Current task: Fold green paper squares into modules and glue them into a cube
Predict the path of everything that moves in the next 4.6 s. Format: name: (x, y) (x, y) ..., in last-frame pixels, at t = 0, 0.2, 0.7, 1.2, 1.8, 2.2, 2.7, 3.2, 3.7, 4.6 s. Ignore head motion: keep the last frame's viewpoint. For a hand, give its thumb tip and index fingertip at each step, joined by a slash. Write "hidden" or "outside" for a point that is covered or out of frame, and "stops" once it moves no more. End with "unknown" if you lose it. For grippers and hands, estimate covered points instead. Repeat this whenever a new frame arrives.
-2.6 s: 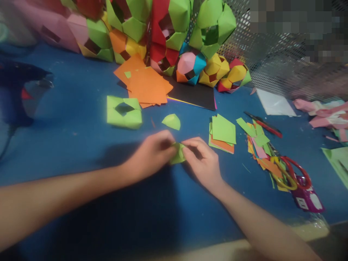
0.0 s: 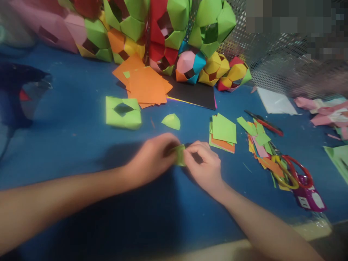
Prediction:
folded green paper module: (180, 155) (178, 153) (177, 155) (186, 181) (182, 225) (180, 223) (184, 215) (187, 176) (205, 182) (205, 182)
folded green paper module: (171, 121) (171, 121) (171, 121) (171, 121) (172, 114) (183, 100) (159, 105) stops
green paper square: (224, 128) (224, 128) (224, 128) (224, 128) (224, 128) (224, 128) (224, 128) (224, 128) (223, 130) (213, 178)
left hand: (176, 151)/(177, 153) (173, 148)/(175, 152) (172, 152)/(175, 153) (174, 160)/(181, 162) (174, 168)/(183, 171) (175, 169)/(185, 171) (176, 164)/(185, 165) (172, 139)/(179, 131) (178, 135)/(177, 129) (211, 201)/(214, 174)
right hand: (185, 151)/(187, 161) (183, 152)/(183, 159) (183, 153)/(184, 162) (184, 142)/(178, 132) (175, 113)/(173, 110) (187, 101)/(182, 107) (171, 102)/(172, 97) (212, 139)/(211, 137) (237, 138)/(232, 139) (245, 178)/(238, 180)

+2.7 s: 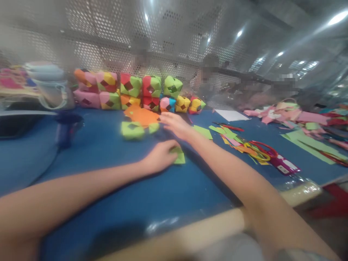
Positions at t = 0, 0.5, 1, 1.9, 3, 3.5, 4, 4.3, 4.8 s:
folded green paper module: (179, 155) (177, 140) (187, 141) stops
green paper square: (203, 132) (203, 132) (200, 131) (199, 152) (195, 153) (197, 152) (197, 149) (196, 147) (201, 149)
left hand: (174, 155)/(180, 155) (168, 142)/(171, 137) (171, 137)/(170, 136) (199, 161)/(195, 144) (193, 152)/(193, 152) (194, 156)/(193, 155) (194, 156)/(193, 155) (189, 153)/(187, 148) (194, 155)/(189, 152)
right hand: (162, 118)/(161, 116) (197, 141)/(197, 141) (209, 131)/(207, 134) (210, 138)/(210, 144) (202, 144)/(203, 144) (201, 143)/(200, 145) (204, 139)/(204, 145) (198, 145)/(210, 153) (195, 154)/(194, 154)

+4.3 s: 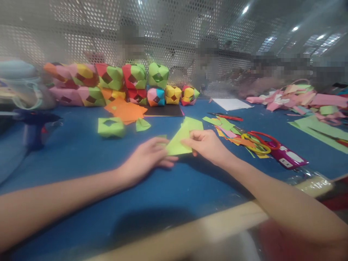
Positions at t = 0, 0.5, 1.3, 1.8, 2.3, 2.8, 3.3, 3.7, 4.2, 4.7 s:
green paper square: (179, 143) (184, 146) (187, 132) (182, 144) (175, 151) (178, 157) (172, 155) (176, 156) (179, 164) (178, 165)
left hand: (170, 150)/(169, 144) (174, 153)/(171, 149) (168, 144)/(168, 147) (172, 142)/(172, 140) (170, 140)/(171, 141) (172, 140)/(172, 139) (164, 154)/(169, 145) (165, 154)/(169, 143) (164, 158)/(172, 154) (164, 161)/(169, 162)
right hand: (178, 141)/(194, 150) (172, 152)/(175, 151) (184, 133)/(188, 138) (180, 153)/(177, 149) (181, 141)/(172, 148) (182, 148)/(187, 155) (176, 154)/(177, 152) (183, 150)/(184, 151) (188, 156)/(184, 158) (186, 160)/(186, 167)

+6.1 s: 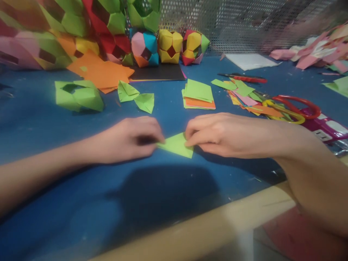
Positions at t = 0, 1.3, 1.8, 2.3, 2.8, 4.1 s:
green paper square: (178, 145) (176, 146) (175, 146) (181, 144) (183, 142) (176, 127)
left hand: (156, 146)/(163, 147) (162, 149)/(164, 149) (156, 142)/(159, 143) (186, 185)/(177, 167) (187, 182)/(177, 164) (161, 129)/(160, 134)
right hand: (197, 146)/(194, 157) (188, 148)/(195, 155) (189, 147)/(193, 154) (192, 143)/(185, 153) (214, 132)/(198, 139) (190, 121)/(170, 114)

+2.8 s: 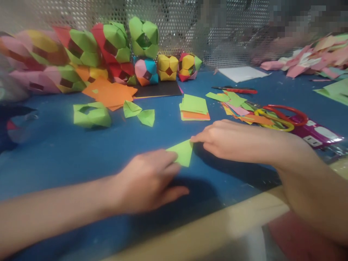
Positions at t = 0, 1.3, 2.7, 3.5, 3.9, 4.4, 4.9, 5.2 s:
green paper square: (182, 152) (175, 138) (176, 123) (173, 136) (172, 138) (172, 139) stops
left hand: (185, 189)/(177, 172) (161, 141)/(161, 145) (125, 103)/(130, 110) (148, 124)/(138, 138) (153, 138)/(149, 141) (151, 134)/(148, 143) (160, 158)/(157, 157) (154, 143)/(151, 151)
right hand: (209, 142)/(196, 149) (187, 133)/(169, 127) (182, 117)/(180, 112) (175, 127)/(173, 126) (174, 128)/(173, 128) stops

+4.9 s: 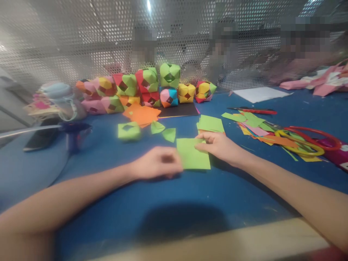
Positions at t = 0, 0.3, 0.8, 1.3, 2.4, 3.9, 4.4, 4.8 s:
green paper square: (194, 154) (193, 155) (194, 153) (191, 156) (184, 152) (192, 163) (191, 161) (190, 160)
left hand: (183, 169)/(180, 168) (179, 156)/(176, 163) (178, 149)/(170, 157) (181, 149)/(177, 150) (176, 148)/(178, 144) (179, 164)/(188, 160) (182, 163)/(190, 157) (188, 161)/(190, 150)
right hand: (193, 146)/(193, 145) (194, 146)/(193, 146) (194, 146)/(194, 145) (193, 146)/(191, 142) (193, 144)/(192, 143) (199, 157)/(185, 151) (197, 157)/(186, 155) (197, 158)/(188, 153)

